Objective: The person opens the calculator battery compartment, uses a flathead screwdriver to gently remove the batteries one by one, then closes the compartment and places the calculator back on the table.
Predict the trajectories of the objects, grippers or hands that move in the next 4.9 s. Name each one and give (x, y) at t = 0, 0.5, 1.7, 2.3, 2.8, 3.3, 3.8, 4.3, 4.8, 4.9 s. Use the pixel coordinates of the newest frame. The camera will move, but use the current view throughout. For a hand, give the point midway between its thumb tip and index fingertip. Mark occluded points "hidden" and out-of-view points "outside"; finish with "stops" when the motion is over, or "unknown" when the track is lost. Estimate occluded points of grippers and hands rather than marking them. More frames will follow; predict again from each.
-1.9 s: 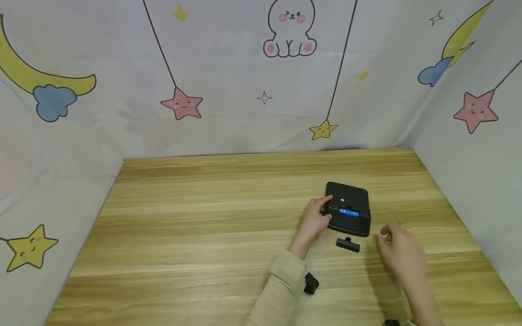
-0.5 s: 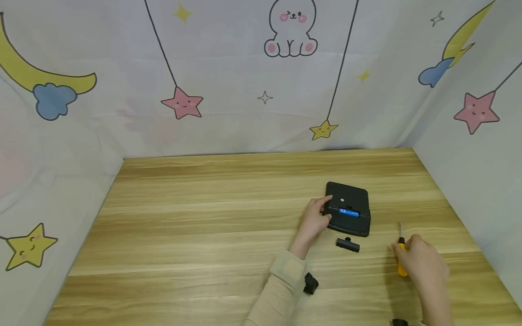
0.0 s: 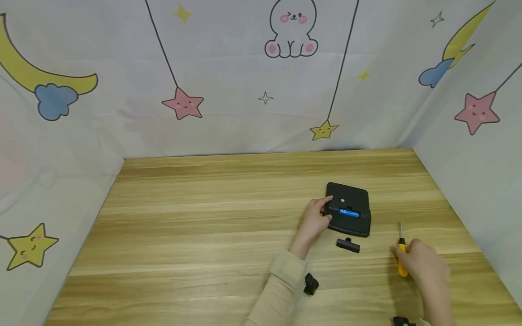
yellow-handled screwdriver: (402, 250) (402, 250) (402, 246) (403, 236) (400, 232) (389, 233) (388, 235) (385, 236) (382, 236) (381, 236)
right hand: (391, 250) (389, 248) (392, 247) (396, 236) (392, 231) (379, 232) (378, 234) (375, 234) (371, 232) (371, 232)

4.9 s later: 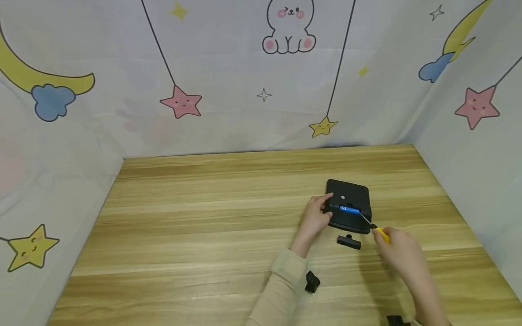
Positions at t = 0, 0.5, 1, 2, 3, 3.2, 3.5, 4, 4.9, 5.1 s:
yellow-handled screwdriver: (382, 233) (379, 226) (377, 222) (384, 219) (386, 222) (388, 221) (387, 222) (389, 222) stops

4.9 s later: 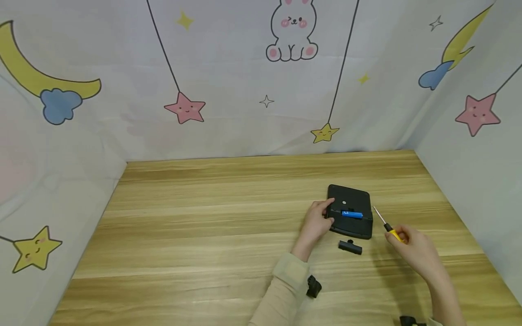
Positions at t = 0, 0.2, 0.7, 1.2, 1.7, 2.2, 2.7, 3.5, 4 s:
yellow-handled screwdriver: (394, 234) (393, 235) (396, 238) (401, 241) (405, 243) (404, 243) (405, 245) (408, 248) (408, 249)
right hand: (381, 234) (381, 234) (384, 236) (391, 238) (394, 240) (396, 242) (396, 244) (399, 248) (399, 249)

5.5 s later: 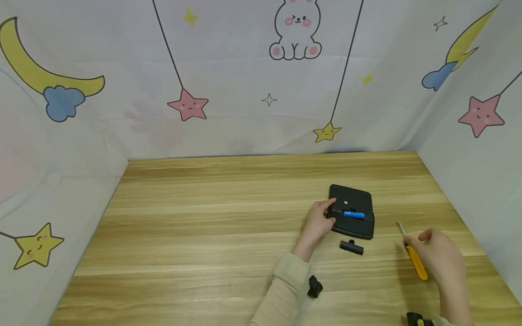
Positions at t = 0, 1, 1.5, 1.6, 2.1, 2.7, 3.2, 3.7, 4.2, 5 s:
right hand: (405, 237) (383, 228) (373, 222) (371, 219) (361, 215) (354, 214) (349, 215) stops

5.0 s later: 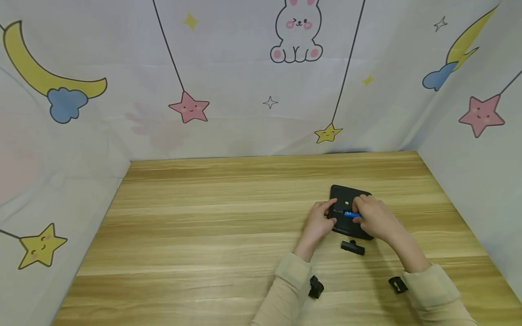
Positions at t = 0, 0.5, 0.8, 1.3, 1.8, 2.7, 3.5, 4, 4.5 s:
blue battery: (355, 215) (355, 215) (355, 215) (355, 215) (356, 218) (367, 224) (376, 229) (380, 234) (384, 238)
right hand: (348, 215) (348, 215) (349, 218) (349, 217) (350, 219) (359, 224) (368, 229) (372, 234) (375, 239)

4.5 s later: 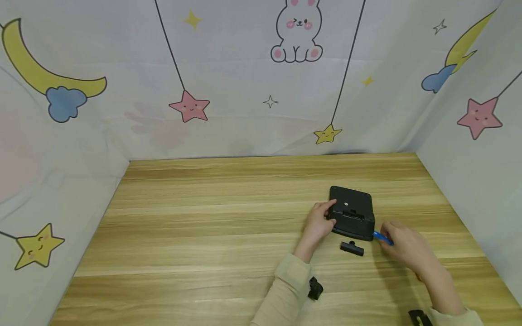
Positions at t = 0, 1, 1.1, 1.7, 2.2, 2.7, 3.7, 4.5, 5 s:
blue battery: (383, 238) (386, 245) (386, 245) (386, 247) (386, 247) (387, 248) (385, 248) (381, 245) (381, 245)
right hand: (374, 239) (378, 246) (378, 247) (378, 248) (378, 249) (378, 249) (375, 249) (368, 241) (359, 239)

